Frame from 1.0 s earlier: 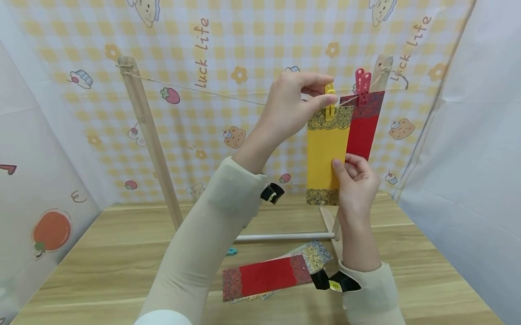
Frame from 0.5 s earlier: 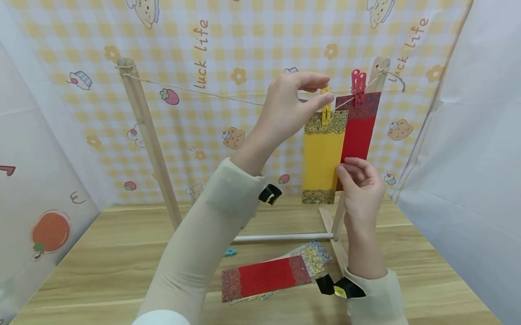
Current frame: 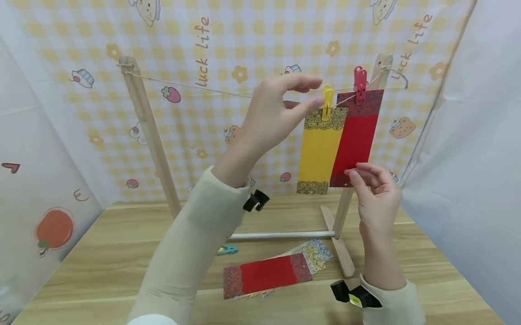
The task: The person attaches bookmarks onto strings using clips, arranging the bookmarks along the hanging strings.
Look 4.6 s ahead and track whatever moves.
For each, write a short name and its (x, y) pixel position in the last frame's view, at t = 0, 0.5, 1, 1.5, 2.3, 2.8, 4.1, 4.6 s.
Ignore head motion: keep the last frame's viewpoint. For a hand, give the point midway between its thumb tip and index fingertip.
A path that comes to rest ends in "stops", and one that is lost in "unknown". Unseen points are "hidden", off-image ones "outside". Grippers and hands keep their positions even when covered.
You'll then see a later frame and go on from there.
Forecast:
left hand: (321, 91) (299, 121) (265, 153) (228, 190) (197, 231) (196, 246) (192, 255) (189, 257)
right hand: (352, 167) (356, 182) (330, 194) (304, 212) (273, 247) (267, 268) (272, 279) (273, 280)

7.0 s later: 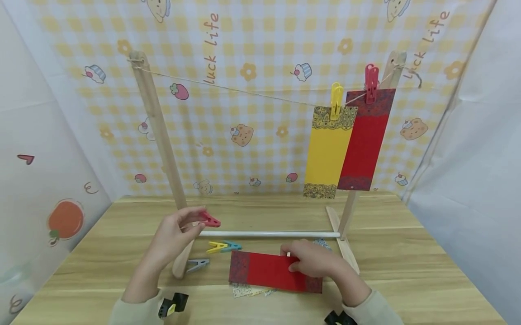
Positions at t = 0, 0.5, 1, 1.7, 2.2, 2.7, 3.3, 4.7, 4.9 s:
red bookmark with patterned ends: (275, 272) (276, 266) (279, 258) (272, 246) (276, 229) (281, 213) (291, 192) (298, 166) (299, 162)
red plastic clip: (209, 220) (209, 214) (213, 212) (211, 205) (215, 187) (221, 166) (239, 140) (278, 93) (284, 91)
left hand: (201, 217) (201, 208) (205, 211) (201, 203) (205, 183) (211, 163) (230, 136) (276, 86) (282, 84)
right hand: (284, 269) (285, 263) (290, 256) (288, 250) (292, 238) (296, 223) (302, 206) (301, 183) (302, 178)

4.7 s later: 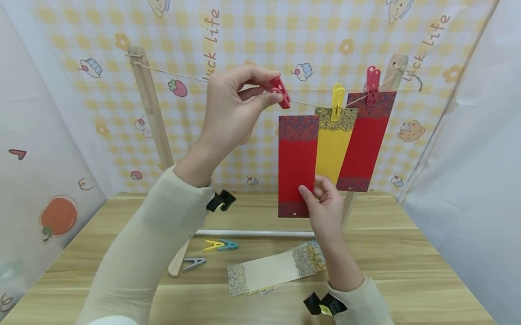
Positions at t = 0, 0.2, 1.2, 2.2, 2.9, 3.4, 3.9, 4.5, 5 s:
red plastic clip: (280, 93) (286, 91) (298, 95) (296, 104) stops
left hand: (278, 86) (284, 84) (300, 84) (301, 95) (299, 97) (296, 94) (285, 104) (257, 139) (239, 167)
right hand: (300, 183) (301, 179) (303, 171) (298, 174) (299, 183) (310, 185) (318, 182) (313, 193) (303, 207)

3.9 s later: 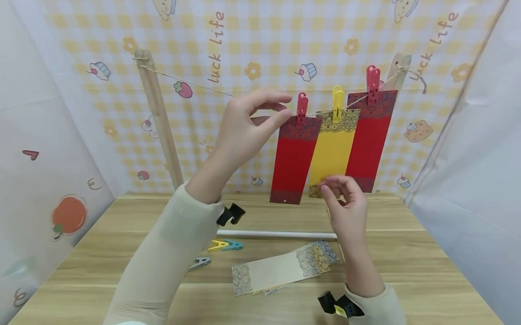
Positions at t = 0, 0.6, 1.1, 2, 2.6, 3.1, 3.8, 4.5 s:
left hand: (289, 105) (260, 140) (243, 168) (194, 220) (190, 244) (191, 258) (192, 268) (190, 270)
right hand: (322, 183) (317, 194) (307, 208) (275, 249) (271, 266) (271, 273) stops

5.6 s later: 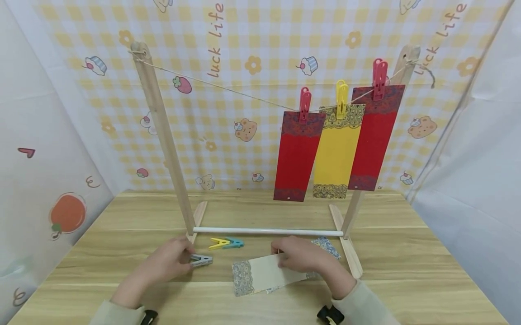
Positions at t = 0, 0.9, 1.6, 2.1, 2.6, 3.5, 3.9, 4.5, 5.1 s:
cream bookmark with patterned ends: (276, 271) (278, 266) (276, 263) (274, 262) (270, 264) (266, 259) (266, 251) (259, 232) (265, 204)
gray plastic clip: (201, 260) (203, 244) (200, 237) (199, 237) (201, 232) (202, 226) (201, 217) (198, 198) (198, 169)
left hand: (190, 265) (193, 244) (191, 237) (192, 236) (194, 234) (200, 228) (193, 218) (188, 200) (188, 168)
right hand: (274, 265) (275, 261) (274, 260) (274, 258) (272, 261) (272, 256) (271, 250) (268, 233) (273, 206)

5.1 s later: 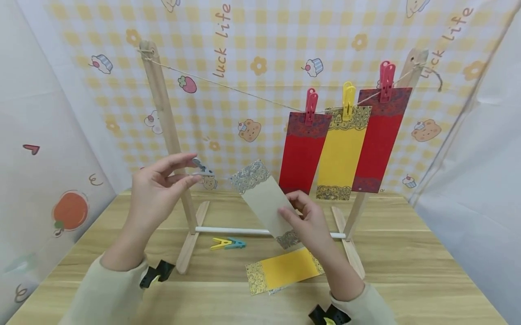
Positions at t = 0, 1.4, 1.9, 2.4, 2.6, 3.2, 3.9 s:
cream bookmark with patterned ends: (269, 205) (273, 171) (271, 164) (267, 159) (267, 158) (270, 156) (271, 153)
gray plastic clip: (203, 169) (229, 111) (244, 95) (252, 88) (258, 84) (260, 92) (263, 97)
left hand: (193, 167) (221, 105) (235, 89) (246, 80) (252, 76) (257, 82) (261, 89)
right hand: (277, 207) (280, 176) (276, 169) (272, 161) (271, 160) (275, 158) (275, 156)

